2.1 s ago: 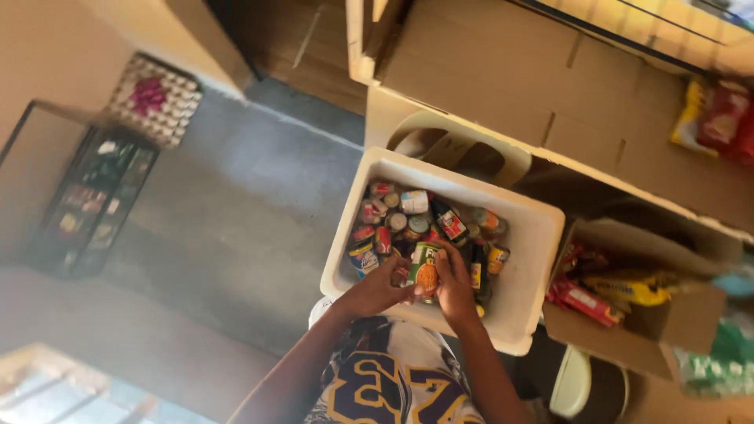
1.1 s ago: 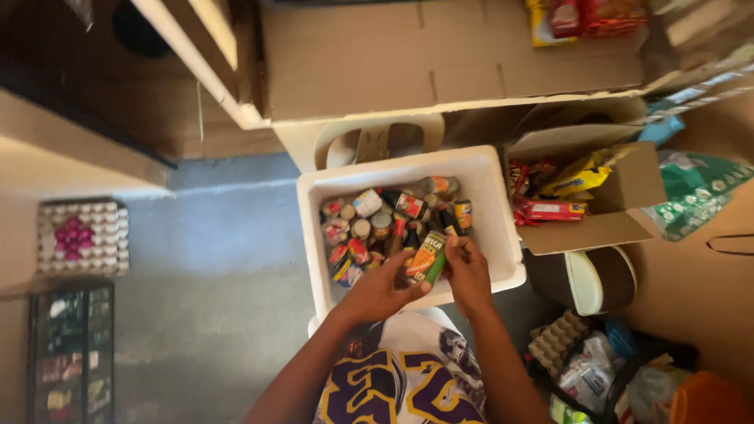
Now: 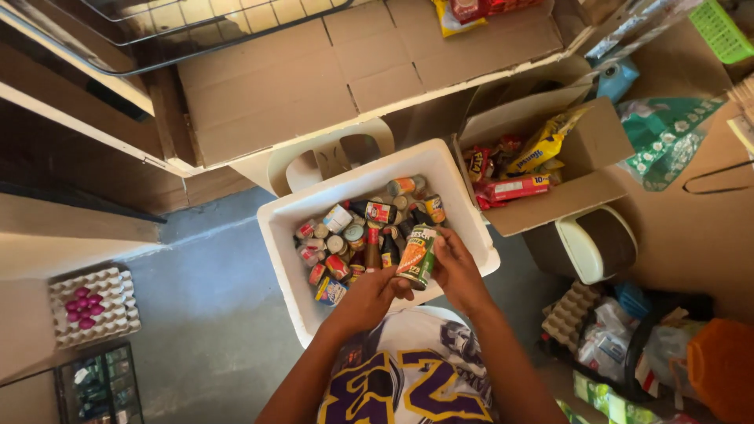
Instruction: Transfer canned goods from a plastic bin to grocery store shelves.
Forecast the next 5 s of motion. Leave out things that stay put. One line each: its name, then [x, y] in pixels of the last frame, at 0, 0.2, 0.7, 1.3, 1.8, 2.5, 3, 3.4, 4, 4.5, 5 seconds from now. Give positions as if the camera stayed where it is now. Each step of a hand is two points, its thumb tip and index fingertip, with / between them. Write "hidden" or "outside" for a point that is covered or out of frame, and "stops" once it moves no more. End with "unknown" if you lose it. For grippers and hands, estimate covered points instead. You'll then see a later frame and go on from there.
green Fresca tuna can: [417, 256] [421, 255] [414, 257] [412, 261] [404, 261] [388, 249] [379, 244] [372, 244] [365, 237] [371, 250] [360, 249]
left hand: [402, 278]/[406, 284] [407, 287]/[410, 267] [406, 271]/[412, 269] [400, 269]/[407, 264] [410, 282]/[402, 276] [387, 269]/[383, 254] [370, 257]/[381, 251] [375, 270]/[377, 247] [367, 253]/[370, 242] [386, 264]/[365, 239] [354, 257]/[365, 257]
right hand: [442, 237]/[428, 228] [438, 237]/[432, 226] [441, 231]/[424, 228] [431, 237]/[422, 235] [421, 242]/[420, 240] [401, 237]/[400, 226] [392, 236]/[391, 220] [383, 237]/[383, 212] [376, 259]/[382, 210] [374, 284]/[375, 217] [351, 289]/[371, 217]

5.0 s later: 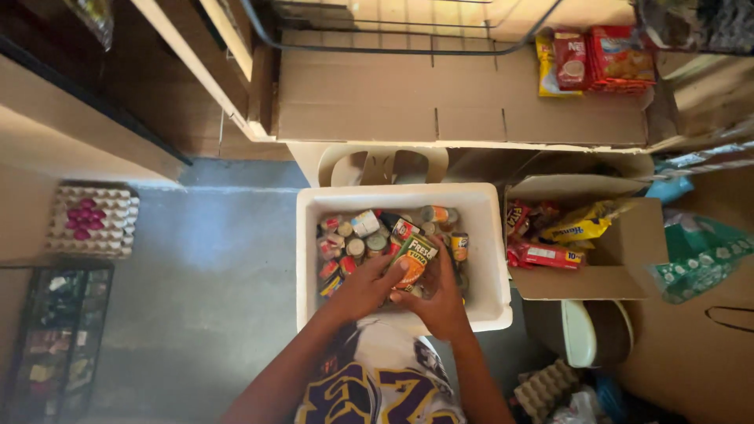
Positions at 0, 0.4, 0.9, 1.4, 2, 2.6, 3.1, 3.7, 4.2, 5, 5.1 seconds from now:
green Fresca tuna can: [412, 261] [389, 244] [264, 88] hidden outside outside hidden outside outside hidden hidden
left hand: [403, 268]/[407, 271] [396, 270]/[387, 234] [320, 132]/[274, 49] outside outside outside outside outside outside [398, 270]/[398, 265] [400, 275]/[399, 271]
right hand: [393, 297]/[431, 236] [381, 278]/[420, 220] [334, 138]/[365, 59] outside outside outside outside outside outside [432, 283]/[432, 282] [431, 288]/[430, 284]

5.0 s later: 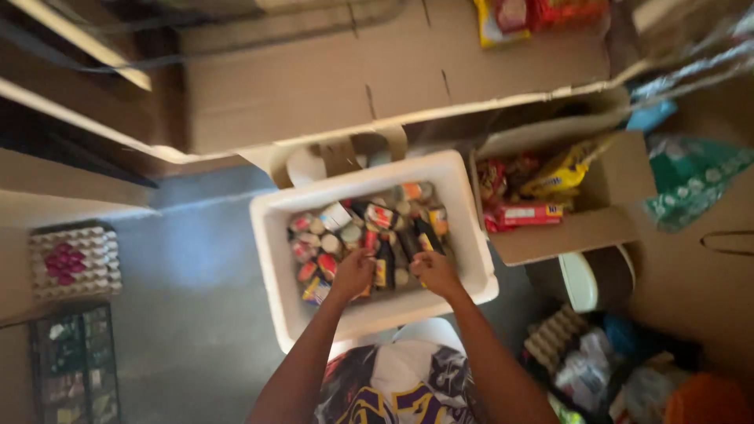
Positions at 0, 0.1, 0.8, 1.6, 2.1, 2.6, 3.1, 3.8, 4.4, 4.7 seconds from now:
red and orange Lucky 7 can: [401, 277] [401, 277] hidden hidden [397, 264] [392, 261] [357, 285] [322, 282] [335, 274] [348, 278]
left hand: [373, 259]/[372, 251] [377, 261]/[376, 255] [400, 295]/[396, 285] [394, 288]/[389, 275] [392, 288]/[387, 259] [380, 256]/[385, 256] [344, 269]/[354, 271] [333, 295]/[335, 277] [326, 294]/[334, 280] [328, 291]/[333, 276]
right hand: [413, 262]/[414, 261] [414, 266]/[413, 261] [396, 274]/[393, 266] [390, 273]/[391, 272] [395, 270]/[404, 253] [403, 246]/[391, 249] [379, 254]/[370, 253] [350, 258]/[341, 244] [361, 263]/[353, 249] [362, 262]/[366, 243]

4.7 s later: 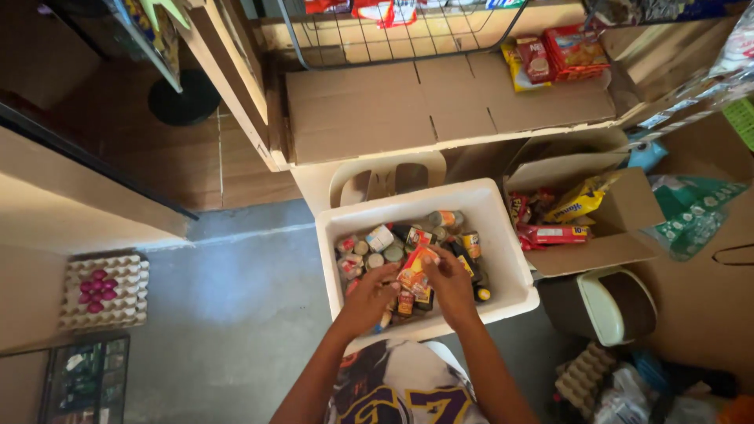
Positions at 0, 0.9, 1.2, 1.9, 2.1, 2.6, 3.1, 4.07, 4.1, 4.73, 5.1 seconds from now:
red and orange Lucky 7 can: [417, 269] [404, 272] [404, 269] [402, 280] [402, 282] [404, 280] [414, 273] [410, 266] [410, 266] [404, 253] [406, 248]
left hand: [397, 283]/[398, 275] [404, 274]/[401, 264] [387, 263]/[411, 276] [402, 280]/[401, 267] [393, 274]/[410, 278] [415, 297]/[405, 262] [416, 285]/[414, 260] [399, 252]/[421, 258] [401, 252]/[418, 254] [412, 255]/[389, 233] [412, 254]/[402, 232]
right hand: [426, 258]/[426, 247] [420, 259]/[418, 246] [409, 276]/[415, 242] [406, 305]/[415, 250] [399, 315]/[411, 251] [409, 306]/[413, 270] [418, 296]/[427, 250] [407, 296]/[425, 238] [408, 295]/[424, 238] [405, 280]/[411, 231] [402, 284]/[419, 221]

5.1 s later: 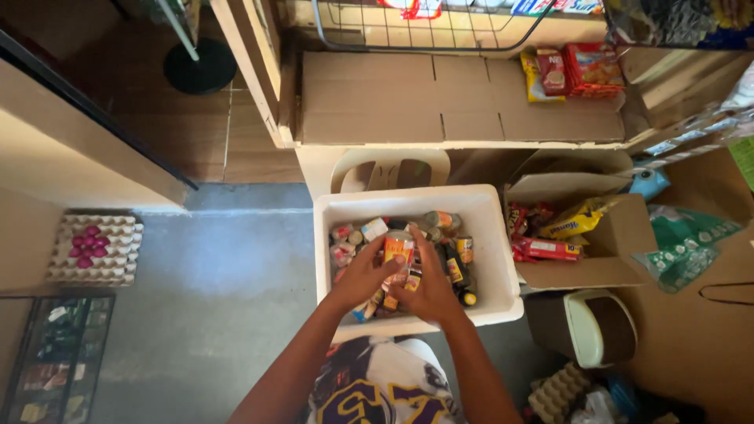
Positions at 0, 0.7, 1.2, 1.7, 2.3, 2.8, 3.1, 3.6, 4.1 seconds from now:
red and orange Lucky 7 can: [398, 256] [428, 243] [447, 236] [437, 236] [398, 243] [400, 245] [402, 253] [401, 248] [400, 234]
left hand: [403, 263]/[397, 240] [426, 248]/[413, 228] [438, 237]/[435, 227] [448, 252]/[430, 220] [389, 225]/[396, 227] [385, 234]/[385, 247] [400, 238]/[390, 232] [409, 269]/[408, 227] [397, 254]/[389, 219]
right hand: [389, 291]/[414, 230] [423, 273]/[440, 216] [448, 265]/[464, 209] [434, 262]/[447, 213] [392, 274]/[411, 219] [422, 255]/[401, 246] [409, 261]/[396, 245] [395, 275]/[403, 238] [395, 261]/[412, 229]

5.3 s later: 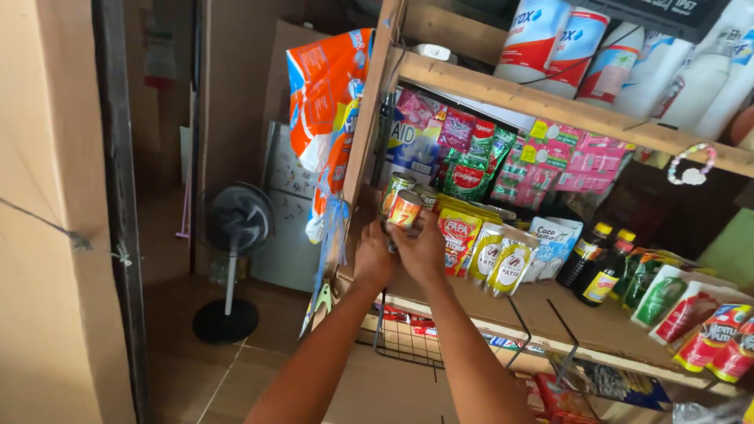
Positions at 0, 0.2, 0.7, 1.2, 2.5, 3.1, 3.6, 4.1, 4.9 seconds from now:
left hand: [396, 246]/[377, 219] [395, 250]/[377, 220] [392, 244]/[375, 215] [388, 240]/[373, 214] [386, 237]/[376, 210] [392, 237]/[379, 209] [413, 270]/[393, 232] outside outside
right hand: [389, 224]/[409, 211] [386, 228]/[410, 212] [380, 230]/[399, 222] [383, 236]/[402, 230] [385, 235]/[405, 228] [390, 235]/[405, 230] [413, 249]/[430, 241] outside outside

